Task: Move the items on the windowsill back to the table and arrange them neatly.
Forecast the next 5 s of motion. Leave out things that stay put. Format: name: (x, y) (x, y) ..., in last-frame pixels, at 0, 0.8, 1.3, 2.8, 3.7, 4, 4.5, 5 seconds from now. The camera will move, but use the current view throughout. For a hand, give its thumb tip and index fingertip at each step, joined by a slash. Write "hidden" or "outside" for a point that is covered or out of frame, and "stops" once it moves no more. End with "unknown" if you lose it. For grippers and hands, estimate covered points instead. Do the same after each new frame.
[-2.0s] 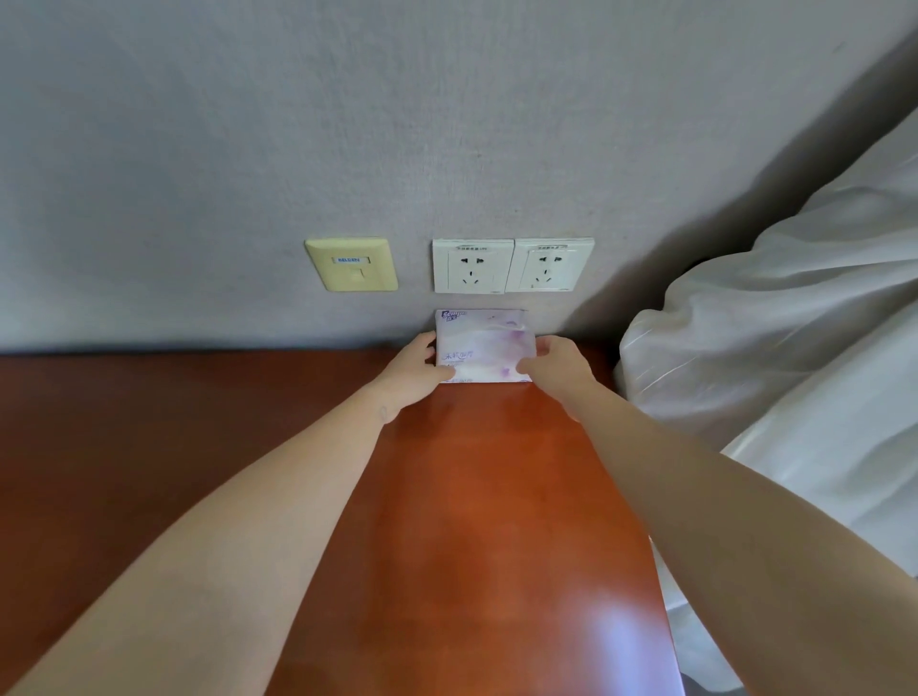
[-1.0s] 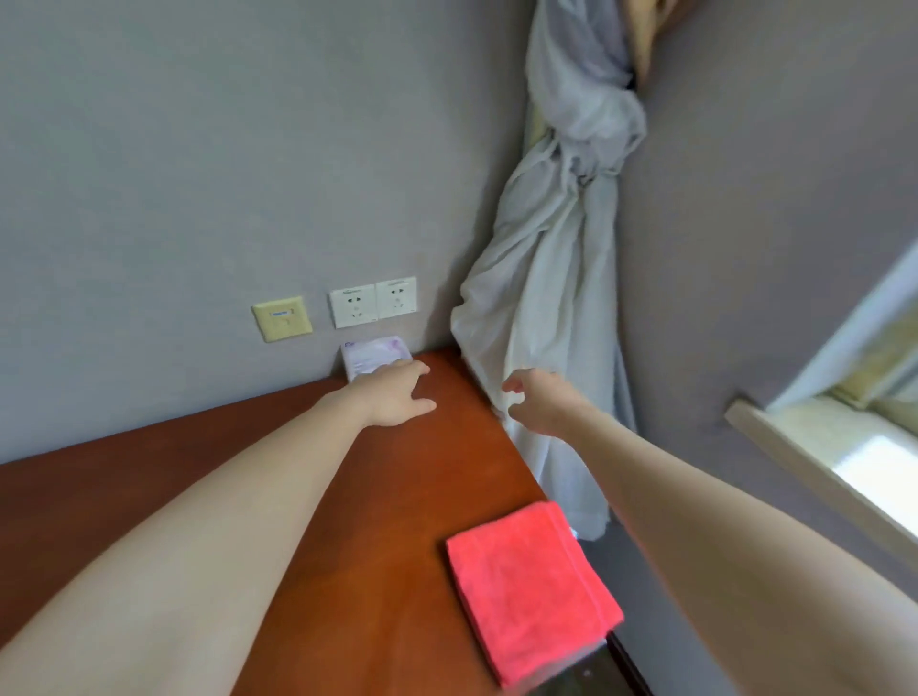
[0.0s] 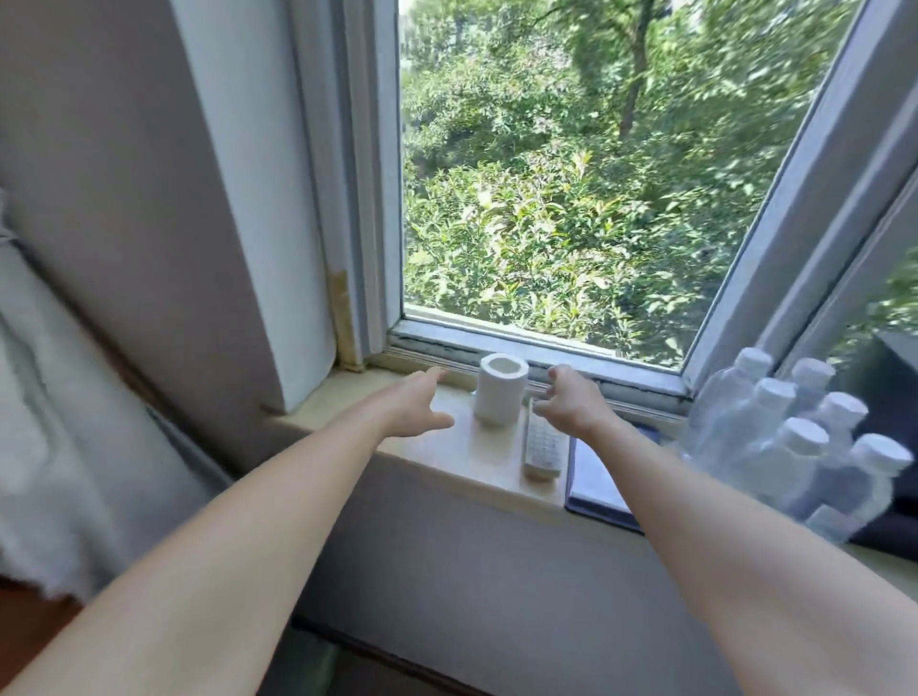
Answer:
white toilet paper roll: (501, 389) (426, 387) (143, 466) outside outside outside stops
left hand: (453, 418)/(441, 371) (416, 392)/(409, 375) (98, 496)/(86, 471) outside outside outside outside (380, 500)/(370, 441)
right hand: (536, 405)/(548, 382) (435, 395)/(434, 373) (143, 481)/(152, 458) outside outside outside outside (484, 497)/(481, 460)

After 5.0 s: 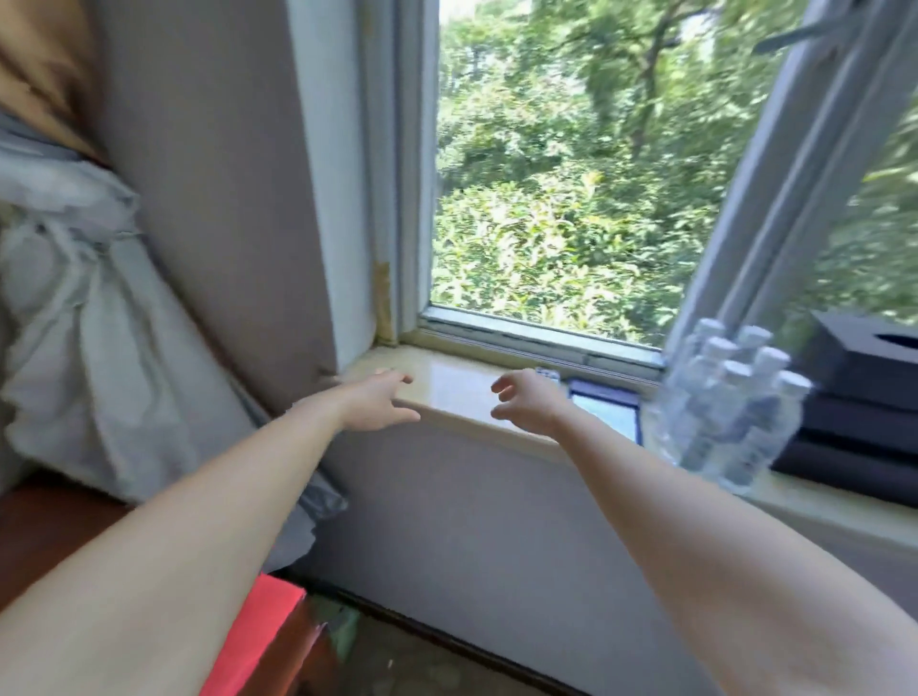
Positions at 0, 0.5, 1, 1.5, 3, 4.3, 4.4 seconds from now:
grey remote control: (548, 376) (548, 376) (538, 391) (436, 381) outside outside outside
left hand: (420, 413)/(409, 378) (523, 404)/(508, 381) (526, 405)/(519, 407) (434, 399)/(436, 382) outside outside outside
right hand: (494, 413)/(492, 392) (577, 406)/(575, 396) (557, 398)/(558, 402) (456, 395)/(451, 391) outside outside outside

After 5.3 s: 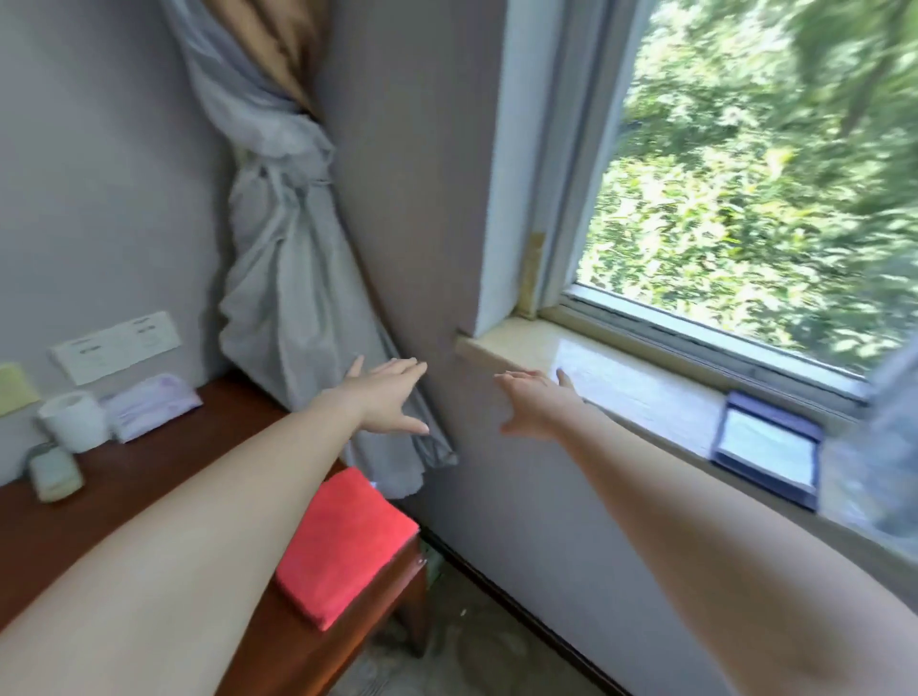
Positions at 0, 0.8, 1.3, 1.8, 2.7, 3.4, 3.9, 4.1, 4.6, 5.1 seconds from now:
dark notepad holder with white paper: (767, 448) (767, 448) (738, 442) (616, 411) (79, 493) outside outside outside stops
left hand: (429, 428)/(424, 358) (727, 478)/(731, 410) (693, 471)/(703, 422) (578, 452)/(588, 408) (65, 578)/(48, 506) outside outside outside outside (83, 508)/(62, 440)
right hand: (502, 426)/(496, 376) (767, 476)/(772, 471) (739, 435)/(768, 456) (647, 434)/(637, 417) (149, 519)/(123, 477) outside (11, 527)/outside (15, 518)/outside outside (151, 467)/(129, 436)

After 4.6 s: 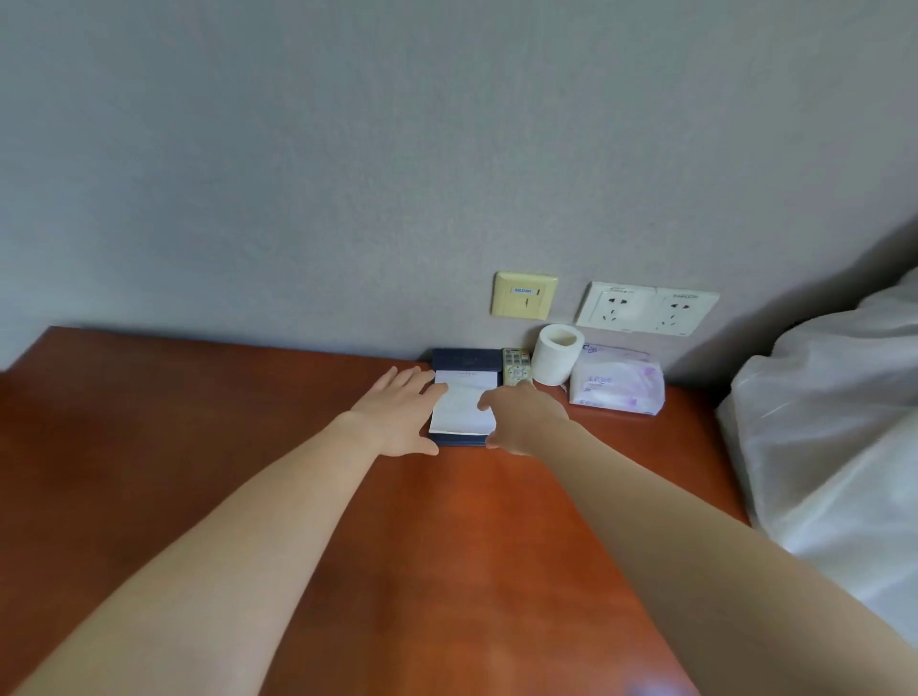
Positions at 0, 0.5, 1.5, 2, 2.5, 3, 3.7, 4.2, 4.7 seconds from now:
left hand: (442, 441)/(445, 374) (616, 655)/(636, 518) unknown
right hand: (493, 434)/(485, 402) (726, 689)/(709, 584) unknown

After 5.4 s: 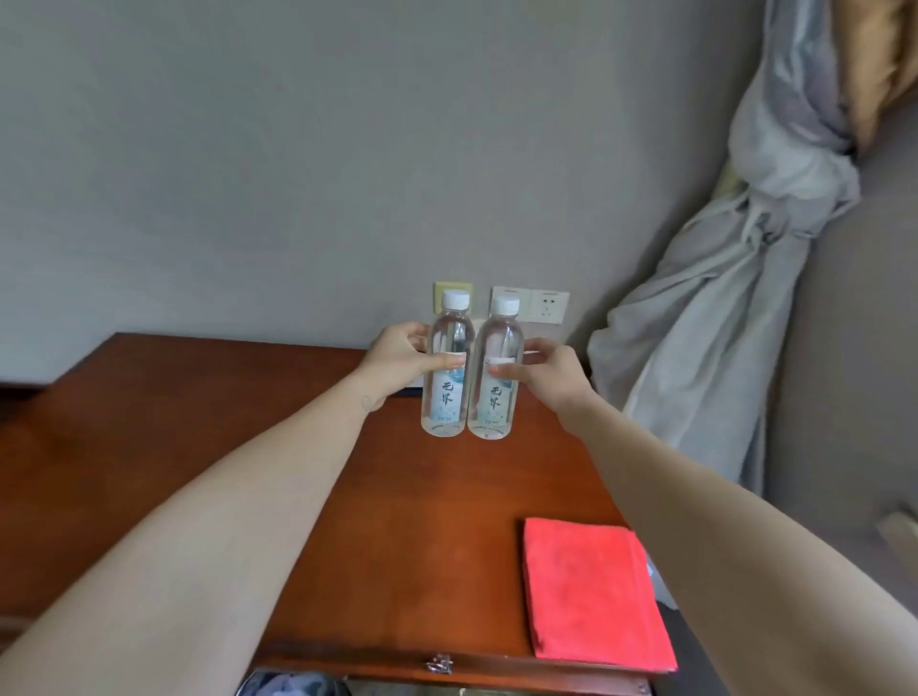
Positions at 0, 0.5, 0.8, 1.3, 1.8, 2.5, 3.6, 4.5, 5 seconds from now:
clear water bottle with white cap: (448, 364) (387, 334) (358, 313) (342, 304) (355, 306) (355, 305) (359, 301) hidden hidden
clear water bottle with white cap: (496, 369) (427, 336) (391, 313) (368, 305) (377, 307) (376, 301) (384, 304) hidden hidden
left hand: (463, 360)/(449, 341) (400, 336)/(389, 321) (370, 318)/(358, 307) (351, 316)/(342, 300) (366, 322)/(356, 307) (365, 330)/(352, 311) (474, 389)/(491, 318) outside outside
right hand: (491, 371)/(507, 354) (425, 340)/(439, 329) (390, 321)/(405, 311) (370, 319)/(387, 308) (380, 326)/(397, 314) (379, 321)/(399, 310) (520, 395)/(535, 325) outside unknown

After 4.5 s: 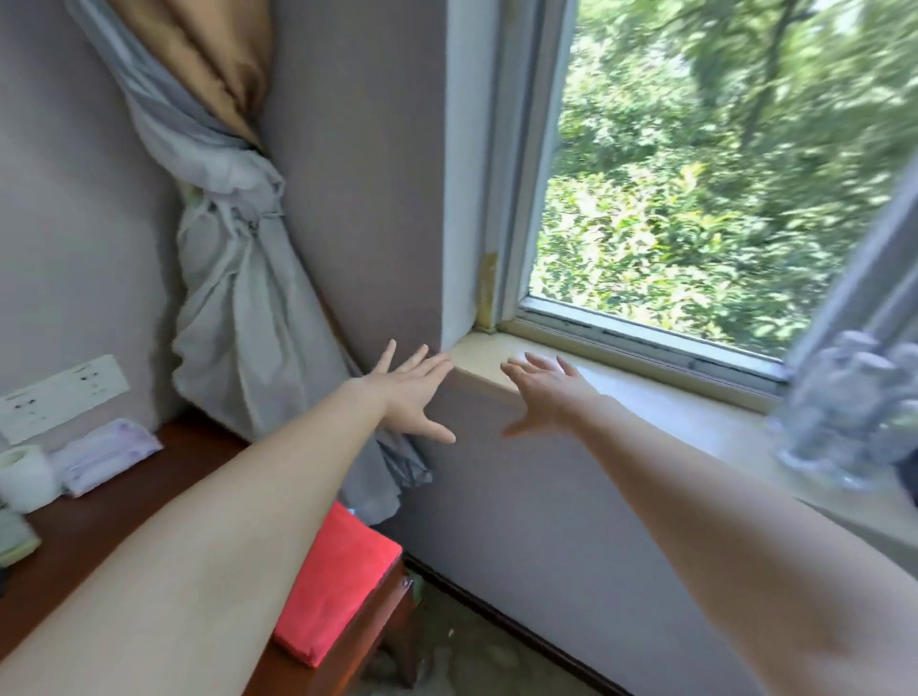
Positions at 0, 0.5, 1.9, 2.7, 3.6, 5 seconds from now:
clear water bottle with white cap: (839, 413) (839, 413) (839, 413) (817, 405) (551, 362) outside
clear water bottle with white cap: (882, 423) (882, 423) (882, 423) (874, 417) (595, 364) outside
left hand: (457, 438)/(451, 353) (626, 482)/(640, 391) (838, 459)/(801, 385) (835, 436)/(804, 400) (569, 380)/(544, 359) outside
right hand: (498, 434)/(502, 356) (673, 493)/(702, 413) (913, 482)/outside (853, 431)/(871, 409) (586, 376)/(593, 354) outside

